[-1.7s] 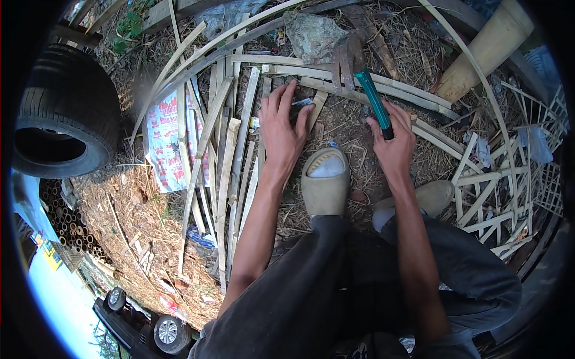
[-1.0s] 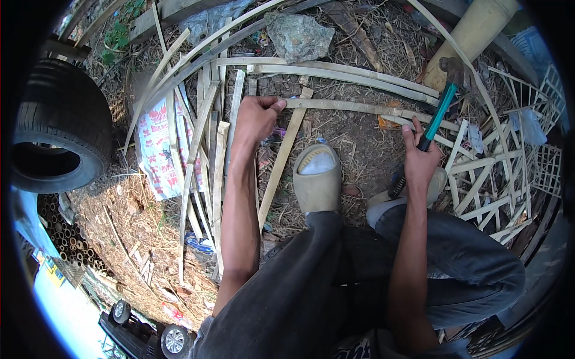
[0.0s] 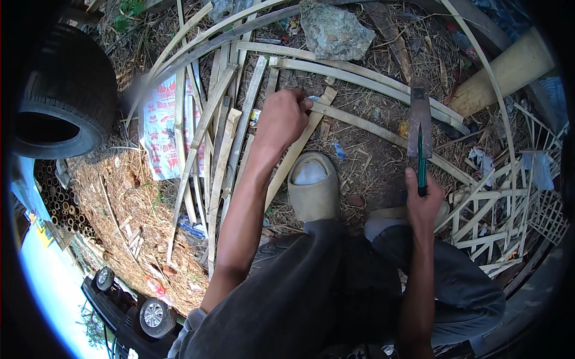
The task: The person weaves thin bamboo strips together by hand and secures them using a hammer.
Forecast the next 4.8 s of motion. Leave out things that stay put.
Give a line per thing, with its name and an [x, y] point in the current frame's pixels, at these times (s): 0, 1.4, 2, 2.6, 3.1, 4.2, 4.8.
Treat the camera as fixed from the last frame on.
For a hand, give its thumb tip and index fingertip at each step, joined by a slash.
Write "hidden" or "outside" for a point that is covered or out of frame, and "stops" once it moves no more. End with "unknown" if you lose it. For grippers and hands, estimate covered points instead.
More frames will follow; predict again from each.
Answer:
claw hammer with green handle: [421, 153] [371, 136] [381, 129] [369, 136] [375, 139] [365, 148] [370, 148]
thin bamboo strip: [388, 135] [380, 140] [375, 130] [371, 133] [369, 130] [376, 133] [379, 135]
left hand: [306, 101]/[301, 100] [325, 94]/[322, 86] [340, 108]/[330, 91] [332, 102]/[330, 94] [333, 104]/[333, 97] [328, 112]/[332, 103] [329, 109]/[329, 100]
right hand: [404, 168]/[410, 173] [371, 168]/[365, 196] [380, 154]/[375, 185] [371, 163]/[363, 198] [377, 170]/[365, 198] [363, 182]/[351, 209] [358, 182]/[351, 200]

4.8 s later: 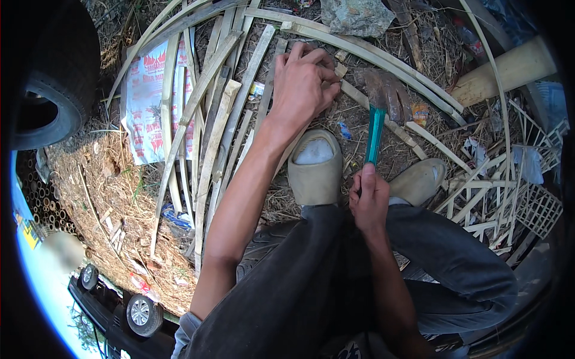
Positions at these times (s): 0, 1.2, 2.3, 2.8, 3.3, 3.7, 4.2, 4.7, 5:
claw hammer with green handle: [376, 130] [387, 84] [361, 132] [367, 135] [367, 132] [366, 125] [366, 129] [371, 131] [359, 126]
right hand: [364, 165]/[355, 184] [363, 111]/[373, 104] [370, 165]/[354, 188] [371, 164]/[356, 189] [371, 161]/[359, 189] [372, 160]/[358, 183] [367, 160]/[352, 184] stops

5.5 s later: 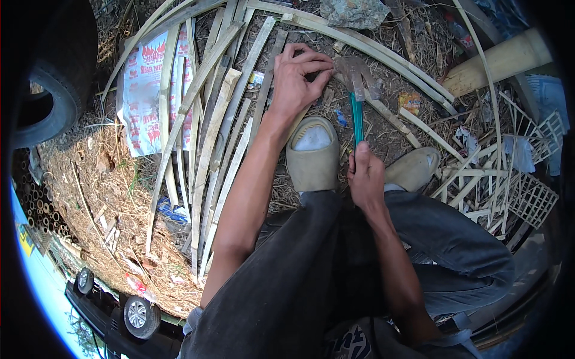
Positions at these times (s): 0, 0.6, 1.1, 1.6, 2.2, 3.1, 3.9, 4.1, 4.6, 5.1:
claw hammer with green handle: [357, 114] [373, 115] [388, 98] [392, 79] [385, 70] [359, 117] [363, 115] [367, 114] [359, 112] [354, 111]
right hand: [366, 146]/[353, 170] [373, 146]/[356, 168] [393, 135]/[371, 141] [360, 94]/[373, 101] [356, 88]/[371, 101] [363, 137]/[349, 164] [366, 136]/[349, 160] stops

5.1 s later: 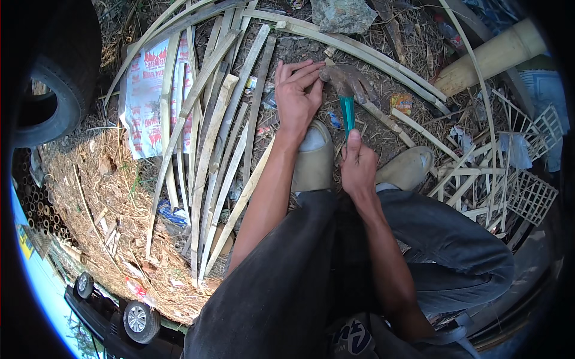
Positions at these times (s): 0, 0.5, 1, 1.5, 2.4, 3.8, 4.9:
claw hammer with green handle: [347, 110] [349, 116] [350, 126] [352, 121] [358, 122] [356, 118] [358, 115]
left hand: [325, 77]/[326, 69] [324, 80]/[324, 72] [325, 81]/[327, 75] [324, 80]/[325, 73] [326, 79]/[326, 72] [325, 78]/[329, 73] [338, 87]/[317, 60]

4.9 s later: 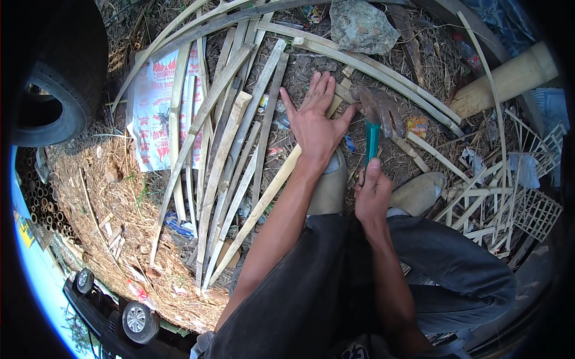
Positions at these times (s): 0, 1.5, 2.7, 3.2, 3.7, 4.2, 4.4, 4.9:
claw hammer with green handle: [372, 138] [379, 133] [389, 116] [388, 111] [392, 107] [415, 105] [393, 131] [383, 134]
thin bamboo strip: [388, 132] [388, 131] [381, 135] [383, 136] [385, 136] [399, 144] [396, 150] [409, 151]
left hand: [352, 108]/[332, 79] [361, 113]/[323, 68] [344, 107]/[336, 89] [343, 96]/[340, 93] [349, 106]/[336, 90] [351, 103]/[336, 89] [346, 107]/[333, 94] [338, 95]/[338, 88]
right hand: [374, 159]/[361, 184] [380, 155]/[369, 173] [387, 139]/[393, 136] [387, 137]/[393, 135] [386, 137]/[392, 135] [413, 137]/[429, 154] [403, 155]/[395, 186] [387, 148]/[367, 177]

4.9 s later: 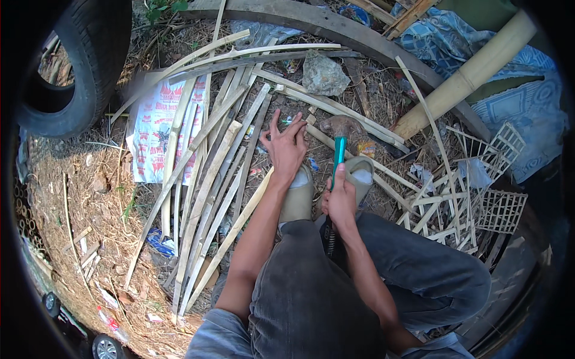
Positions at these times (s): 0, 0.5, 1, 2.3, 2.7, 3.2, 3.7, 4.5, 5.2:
claw hammer with green handle: [340, 153] [331, 164] [330, 147] [339, 145] [340, 144] [338, 137] [342, 144] [354, 131] [358, 128]
thin bamboo strip: [362, 167] [356, 159] [357, 160] [354, 154] [354, 156] [350, 160] [350, 160] [343, 153] [341, 152]
left hand: [305, 128]/[305, 123] [291, 131]/[302, 125] [301, 135]/[300, 125] [319, 139]/[305, 120] [314, 132]/[288, 107] [307, 129]/[282, 106] [311, 136]/[291, 109] [316, 134]/[307, 123] [315, 130]/[306, 119]
right hand: [344, 163]/[330, 187] [330, 178]/[320, 200] [332, 157]/[321, 179] [341, 156]/[338, 184] [344, 153]/[342, 182] [339, 146]/[336, 174] [348, 156]/[344, 186] [342, 156]/[355, 158] [353, 142]/[362, 159]

